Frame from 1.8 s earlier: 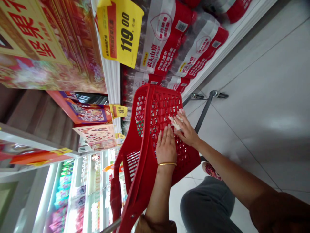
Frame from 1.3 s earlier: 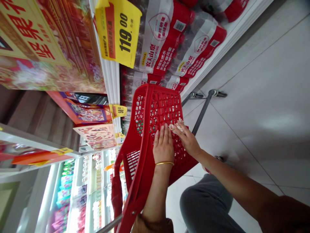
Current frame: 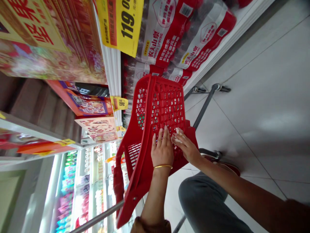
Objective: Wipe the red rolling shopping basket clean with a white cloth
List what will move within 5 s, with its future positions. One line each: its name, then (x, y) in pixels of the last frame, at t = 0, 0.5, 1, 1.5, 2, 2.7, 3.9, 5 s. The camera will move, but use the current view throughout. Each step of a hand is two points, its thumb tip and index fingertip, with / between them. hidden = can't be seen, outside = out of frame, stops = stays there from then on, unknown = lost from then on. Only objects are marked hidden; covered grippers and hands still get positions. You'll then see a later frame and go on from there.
white cloth: (177, 135) (172, 122) (174, 121) (170, 127) (168, 142) (160, 126) (155, 128) (164, 138)
left hand: (170, 142)/(169, 130) (168, 145)/(168, 133) (167, 145)/(166, 132) (165, 145)/(163, 131) (163, 148)/(161, 135) (160, 149)/(160, 135) (155, 153)/(154, 139) (161, 162)/(160, 149)
right hand: (179, 146)/(172, 141) (165, 129)/(170, 116) (174, 125)/(171, 114) (172, 135)/(166, 127) (172, 150)/(166, 143) (164, 133)/(157, 126) (158, 138)/(151, 129) (167, 150)/(158, 142)

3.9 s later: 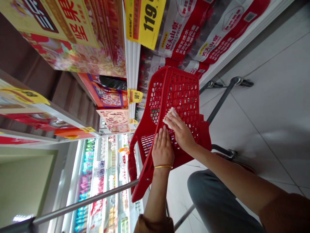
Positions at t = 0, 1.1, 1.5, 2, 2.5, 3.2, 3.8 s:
white cloth: (170, 117) (178, 127) (176, 133) (182, 144) (181, 131) (184, 138) (189, 128)
left hand: (168, 142)/(168, 129) (172, 151)/(172, 139) (174, 152)/(173, 139) (174, 153)/(174, 141) (176, 150)/(176, 138) (180, 150)/(179, 139) (184, 151)/(181, 140)
right hand: (172, 128)/(166, 118) (180, 139)/(172, 131) (179, 145)/(171, 137) (183, 153)/(174, 146) (183, 142)/(176, 135) (187, 149)/(180, 142) (192, 138)/(184, 131)

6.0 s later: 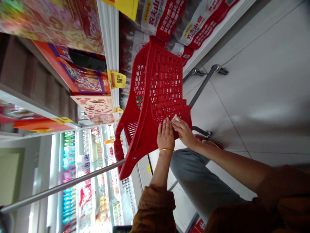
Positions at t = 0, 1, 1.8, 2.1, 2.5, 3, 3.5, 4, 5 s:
white cloth: (176, 120) (180, 118) (178, 117) (180, 122) (180, 130) (171, 106) (170, 120) (168, 130) (161, 123)
left hand: (171, 130)/(170, 120) (171, 132)/(172, 122) (173, 131)/(173, 120) (173, 131)/(173, 122) (172, 131)/(173, 122) (166, 130)/(163, 119) (165, 130)/(163, 120) (164, 134)/(162, 123) (156, 134)/(155, 124)
right hand: (177, 128)/(170, 122) (181, 122)/(176, 116) (179, 124)/(173, 117) (180, 130)/(173, 123) (182, 137)/(175, 133) (170, 116)/(164, 108) (172, 130)/(163, 123) (171, 135)/(164, 132) (165, 132)/(155, 126)

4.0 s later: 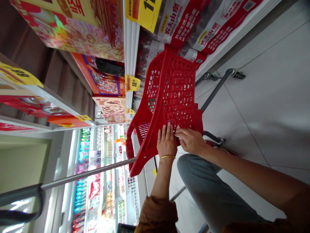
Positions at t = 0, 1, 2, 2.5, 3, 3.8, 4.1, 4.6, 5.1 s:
white cloth: (178, 133) (172, 125) (160, 117) (160, 139) (158, 141) (174, 141) (179, 142) (189, 140) (184, 135)
left hand: (174, 136)/(173, 126) (166, 136)/(166, 126) (155, 139)/(154, 127) (155, 143)/(153, 131) (154, 150)/(151, 139) (170, 148)/(171, 138) (173, 147)/(172, 137) (174, 144)/(175, 134) (174, 144)/(175, 133)
right hand: (181, 138)/(174, 134) (175, 135)/(165, 128) (162, 122)/(154, 113) (163, 142)/(155, 136) (161, 150)/(152, 144) (178, 147)/(171, 144) (184, 146)/(176, 145) (191, 141)/(184, 138) (189, 143)/(181, 139)

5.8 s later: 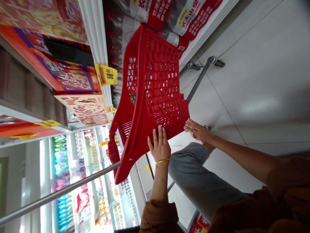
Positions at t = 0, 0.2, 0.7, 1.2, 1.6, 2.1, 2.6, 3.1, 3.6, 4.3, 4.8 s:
white cloth: (189, 127) (190, 127) (181, 121) (191, 125) (187, 124) (166, 133) (143, 145) (127, 147) (136, 131) (142, 119) (146, 132)
red rolling shopping basket: (147, 103) (147, 103) (147, 105) (147, 105) (147, 105) (147, 113) (135, 124) (128, 132) (123, 138) (131, 142) (135, 150)
left hand: (163, 139)/(163, 128) (165, 139)/(164, 127) (178, 133)/(178, 122) (177, 134)/(179, 123) (171, 137)/(171, 126) (163, 143)/(159, 133) (145, 152)/(135, 147) (136, 155)/(125, 146) (138, 150)/(127, 145) (138, 152)/(129, 145) (142, 158)/(133, 151)
right hand: (192, 132)/(185, 128) (193, 131)/(187, 125) (184, 129)/(178, 122) (194, 127)/(188, 120) (192, 129)/(184, 121) (172, 139)/(163, 136) (152, 146)/(138, 149) (138, 150)/(120, 156) (141, 130)/(132, 133) (144, 117)/(140, 121) (150, 131)/(142, 132)

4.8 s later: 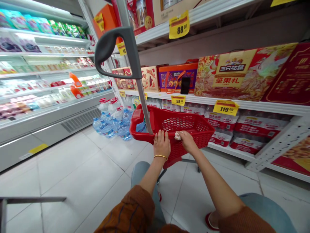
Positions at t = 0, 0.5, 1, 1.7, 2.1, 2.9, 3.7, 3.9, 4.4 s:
white cloth: (178, 136) (172, 144) (176, 144) (175, 142) (176, 145) (189, 147) (182, 144) (175, 143) (185, 150)
red rolling shopping basket: (172, 134) (169, 136) (168, 135) (168, 136) (167, 135) (167, 137) (164, 138) stops
left hand: (168, 140)/(167, 132) (170, 145)/(171, 137) (171, 145)/(170, 140) (171, 148)/(174, 140) (172, 149)/(175, 142) (171, 148)/(175, 142) (173, 150)/(175, 143) stops
right hand: (182, 138)/(175, 133) (173, 146)/(170, 135) (181, 146)/(177, 139) (176, 147)/(174, 139) (177, 148)/(175, 141) (187, 148)/(187, 142) (184, 150)/(179, 141) (177, 149)/(172, 140) (186, 149)/(182, 143)

